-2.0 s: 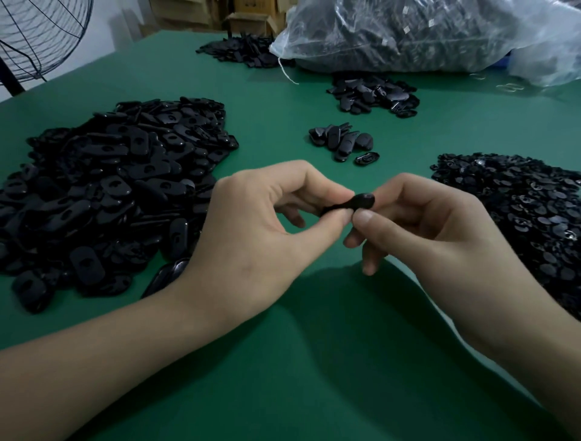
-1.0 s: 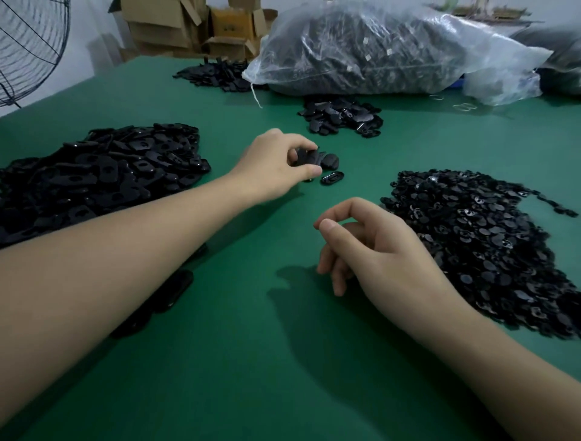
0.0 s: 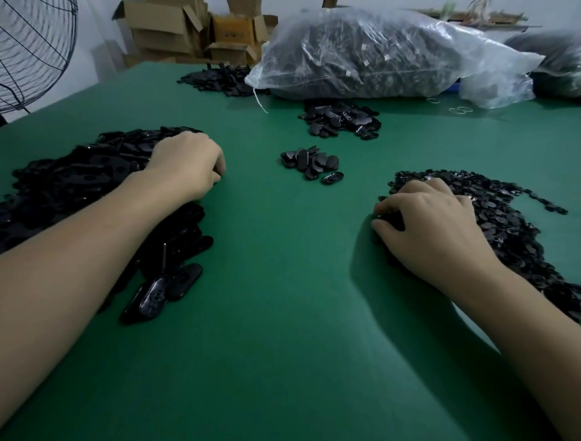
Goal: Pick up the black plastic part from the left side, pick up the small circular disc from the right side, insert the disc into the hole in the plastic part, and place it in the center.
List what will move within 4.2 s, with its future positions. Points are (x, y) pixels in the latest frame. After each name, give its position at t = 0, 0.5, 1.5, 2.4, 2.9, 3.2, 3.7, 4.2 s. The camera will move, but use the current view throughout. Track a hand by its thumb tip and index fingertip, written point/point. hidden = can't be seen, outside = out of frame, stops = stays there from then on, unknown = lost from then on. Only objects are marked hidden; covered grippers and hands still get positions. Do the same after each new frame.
black oval plastic part: hidden hidden (303, 241) (290, 227) (294, 229) (293, 231) (296, 232) (291, 229)
left hand: (214, 172)/(218, 169) (214, 171)/(220, 160) (296, 259)/(307, 227) (285, 247)/(291, 210) (287, 244)/(296, 224) (288, 249)/(296, 227) (290, 252)/(299, 228) (284, 240)/(296, 215)
right hand: (375, 216)/(378, 209) (356, 222)/(373, 226) (359, 246)/(362, 241) (324, 241)/(312, 225) (319, 237)/(310, 231) (307, 240)/(304, 229) (305, 241)/(303, 243) (302, 236)/(296, 231)

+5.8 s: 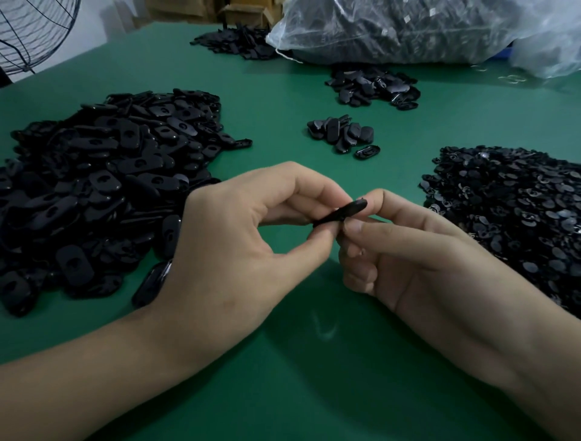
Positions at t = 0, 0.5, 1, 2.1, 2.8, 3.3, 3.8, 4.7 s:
black oval plastic part: (341, 213) (346, 224) (344, 216) (340, 117) hidden hidden hidden hidden
black oval plastic part: (239, 144) (239, 144) (239, 144) hidden hidden (255, 139) (288, 154) (327, 219)
right hand: (350, 238)/(352, 226) (351, 250)/(363, 227) (347, 239)/(365, 227) (359, 209)/(357, 201) (410, 180)/(409, 167) (432, 187)/(431, 177) (418, 190)/(413, 194) (405, 207)/(406, 207)

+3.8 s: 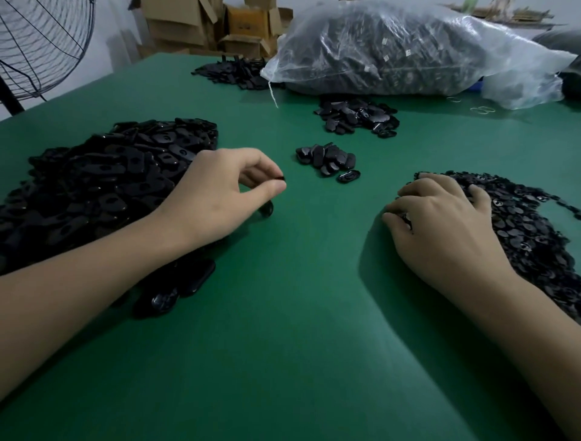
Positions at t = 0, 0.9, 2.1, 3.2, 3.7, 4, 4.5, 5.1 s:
black oval plastic part: (276, 179) (306, 237) (290, 236) (289, 229) (303, 234) (302, 231) (303, 236) (297, 231)
small black disc: hidden hidden (334, 229) (327, 232) (318, 236) (314, 236) (312, 240) hidden
left hand: (281, 184)/(281, 180) (306, 263)/(318, 220) (294, 245)/(294, 232) (304, 246)/(292, 212) (306, 252)/(311, 216) (310, 250)/(315, 222) (312, 259)/(316, 229) (290, 239)/(303, 223)
right hand: (390, 211)/(388, 214) (379, 226)/(380, 226) (350, 241)/(332, 222) (339, 238)/(325, 236) (330, 243)/(317, 236) (328, 242)/(315, 238) (316, 245)/(315, 243) (320, 247)/(307, 235)

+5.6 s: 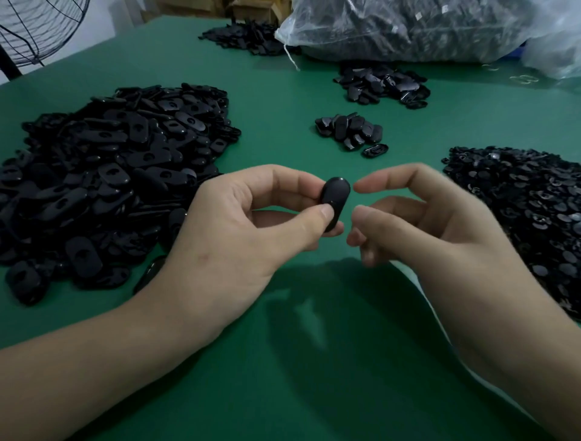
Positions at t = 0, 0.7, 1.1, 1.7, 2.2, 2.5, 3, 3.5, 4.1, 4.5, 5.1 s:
black oval plastic part: (332, 202) (344, 215) (346, 222) (344, 229) (344, 216) (349, 223) (346, 119) (334, 138) stops
black oval plastic part: (261, 182) (261, 182) (261, 182) (261, 182) (261, 182) (261, 182) (261, 182) (261, 182) (288, 180) (361, 213) (353, 235)
left hand: (333, 216)/(332, 200) (339, 231)/(347, 205) unknown
right hand: (352, 220)/(358, 195) (351, 240)/(353, 228) (349, 250)/(357, 233) (350, 252)/(361, 235) (359, 213)/(355, 235) (365, 209)/(354, 234) (376, 203)/(374, 196) (428, 169)/(433, 156) (451, 172)/(438, 172) (433, 165)/(441, 164) (435, 162)/(436, 166)

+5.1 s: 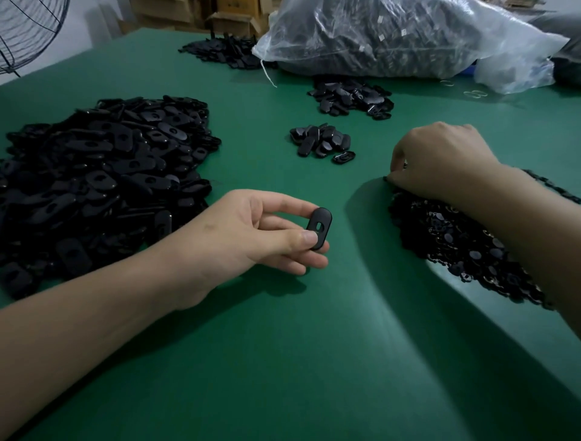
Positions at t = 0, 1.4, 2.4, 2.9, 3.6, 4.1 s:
black oval plastic part: (318, 228) (310, 207) (303, 198) (311, 197) (312, 201) (317, 204)
small black disc: hidden hidden (323, 193) (318, 203) (316, 207) hidden
left hand: (315, 238)/(322, 216) (305, 213)/(313, 222) (308, 217)/(303, 178) (312, 221)/(313, 210) (309, 221)/(311, 212) (312, 217)/(318, 213)
right hand: (394, 167)/(395, 170) (339, 192)/(335, 193) (328, 196)/(325, 210) (322, 205)/(324, 215) (318, 211)/(322, 222) (318, 211)/(326, 226)

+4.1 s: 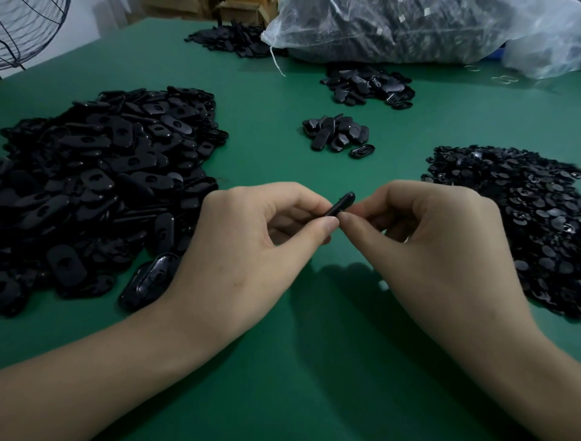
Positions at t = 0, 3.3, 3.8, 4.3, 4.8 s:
left hand: (331, 222)/(338, 217) (330, 194)/(339, 188) unknown
right hand: (338, 216)/(348, 233) (347, 224)/(357, 209) (345, 239)/(360, 219) (342, 234)/(355, 219) (346, 213)/(354, 228)

